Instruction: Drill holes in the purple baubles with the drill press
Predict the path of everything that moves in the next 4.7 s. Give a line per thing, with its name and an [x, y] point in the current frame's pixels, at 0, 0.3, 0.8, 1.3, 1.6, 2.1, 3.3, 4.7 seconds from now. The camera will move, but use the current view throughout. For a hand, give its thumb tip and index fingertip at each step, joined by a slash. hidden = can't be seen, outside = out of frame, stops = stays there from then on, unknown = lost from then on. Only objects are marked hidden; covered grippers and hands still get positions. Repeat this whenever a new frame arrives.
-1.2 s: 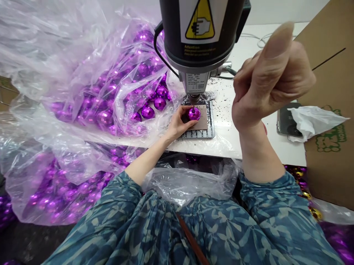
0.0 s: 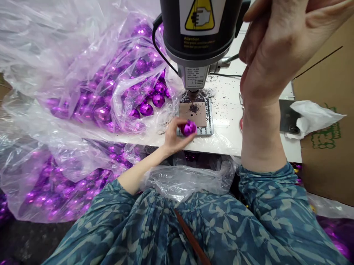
purple bauble: [189, 129] [190, 161] hidden hidden hidden hidden hidden hidden
purple bauble: [158, 100] [158, 100] [157, 94] [180, 109] [182, 112] [189, 111] [194, 111] hidden
drill press feed lever: [233, 58] [230, 56] [233, 57] [234, 56] [235, 57] [238, 58] [230, 71] [231, 58]
left hand: [195, 134]/[188, 125] [189, 155]/[190, 149] [168, 101]/[162, 88] [175, 103]/[177, 104] [180, 110]/[179, 106] [191, 117]/[187, 105] [198, 117]/[191, 105] [161, 101]/[160, 96]

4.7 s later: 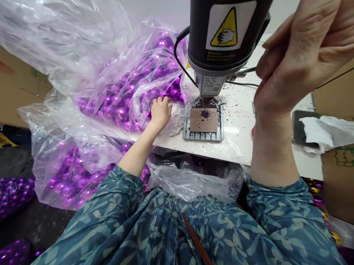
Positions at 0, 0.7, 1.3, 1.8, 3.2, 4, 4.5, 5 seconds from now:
purple bauble: hidden [174, 93] [196, 112] [200, 114] [204, 117] [204, 117] [202, 158] hidden
drill press feed lever: [250, 70] [250, 70] [250, 72] [252, 72] [246, 79] [246, 77] hidden hidden
left hand: [173, 105]/[173, 101] [176, 88]/[173, 86] [197, 112]/[190, 107] [204, 116]/[194, 109] [205, 125]/[202, 111] [205, 125]/[201, 112] [204, 164]/[203, 154] [163, 114]/[164, 107]
right hand: outside/[261, 36] outside/[254, 51] outside/[252, 45] unknown

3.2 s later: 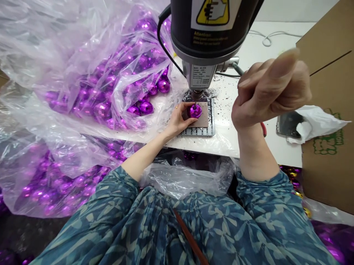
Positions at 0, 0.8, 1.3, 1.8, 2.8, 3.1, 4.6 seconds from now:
purple bauble: [195, 111] [195, 111] [194, 154] hidden hidden hidden hidden
purple bauble: [146, 107] [146, 107] [146, 107] [146, 106] [193, 109] stops
drill press feed lever: [238, 69] [239, 67] hidden hidden [249, 56] [249, 55] [245, 53]
left hand: [197, 120]/[193, 105] [197, 119]/[192, 106] [196, 160]/[195, 150] [151, 108]/[152, 101] [193, 114]/[188, 103] [196, 118]/[192, 104] [196, 117]/[189, 105]
right hand: [261, 69]/[244, 66] [288, 43]/[238, 72] unknown

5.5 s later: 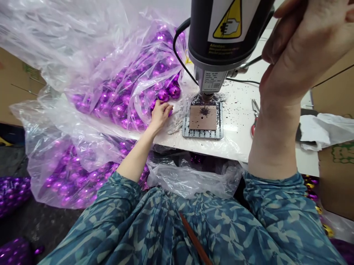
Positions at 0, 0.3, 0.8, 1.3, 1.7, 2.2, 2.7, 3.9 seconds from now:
purple bauble: [165, 110] [170, 102] [191, 107] [201, 110] [207, 114] [207, 113] [207, 113] [208, 163]
drill press feed lever: [254, 61] [256, 62] [258, 64] [258, 64] [258, 64] [253, 70] [249, 77] hidden
left hand: [171, 108]/[170, 108] [173, 102]/[166, 95] [189, 103]/[186, 100] [202, 113]/[195, 105] [206, 122]/[200, 110] [207, 121]/[200, 110] [207, 121]/[200, 110] [208, 170]/[212, 159]

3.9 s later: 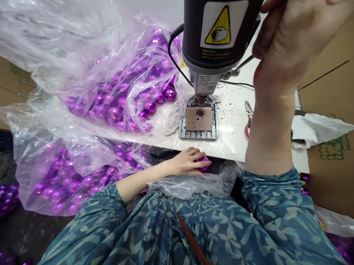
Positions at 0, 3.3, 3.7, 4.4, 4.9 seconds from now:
purple bauble: [170, 94] [200, 116] [200, 115] [200, 115] [203, 155]
drill press feed lever: hidden [246, 68] [242, 76] [242, 77] [245, 68]
left hand: [204, 170]/[208, 159] [203, 123]/[196, 109] [203, 123]/[197, 109] [204, 122]/[197, 109] [206, 163]/[207, 154]

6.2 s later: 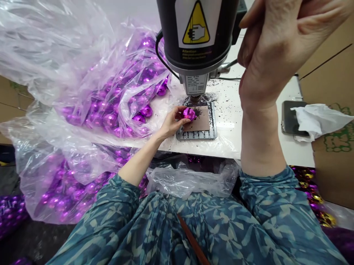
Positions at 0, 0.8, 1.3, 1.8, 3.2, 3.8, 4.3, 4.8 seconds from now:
purple bauble: [189, 114] [193, 114] [196, 115] [196, 116] [197, 164] hidden hidden hidden
purple bauble: [146, 111] [146, 111] [146, 111] [146, 111] [146, 111] [176, 109] [184, 109] [191, 113]
drill press feed lever: [232, 63] [235, 63] [234, 64] [229, 72] [229, 64] [230, 65] [232, 66] [232, 66]
left hand: [190, 120]/[186, 108] [196, 122]/[192, 108] [199, 124]/[193, 110] [199, 123]/[193, 110] [184, 132]/[184, 130] [170, 101]/[177, 101] [182, 105]/[182, 101] [194, 118]/[188, 106]

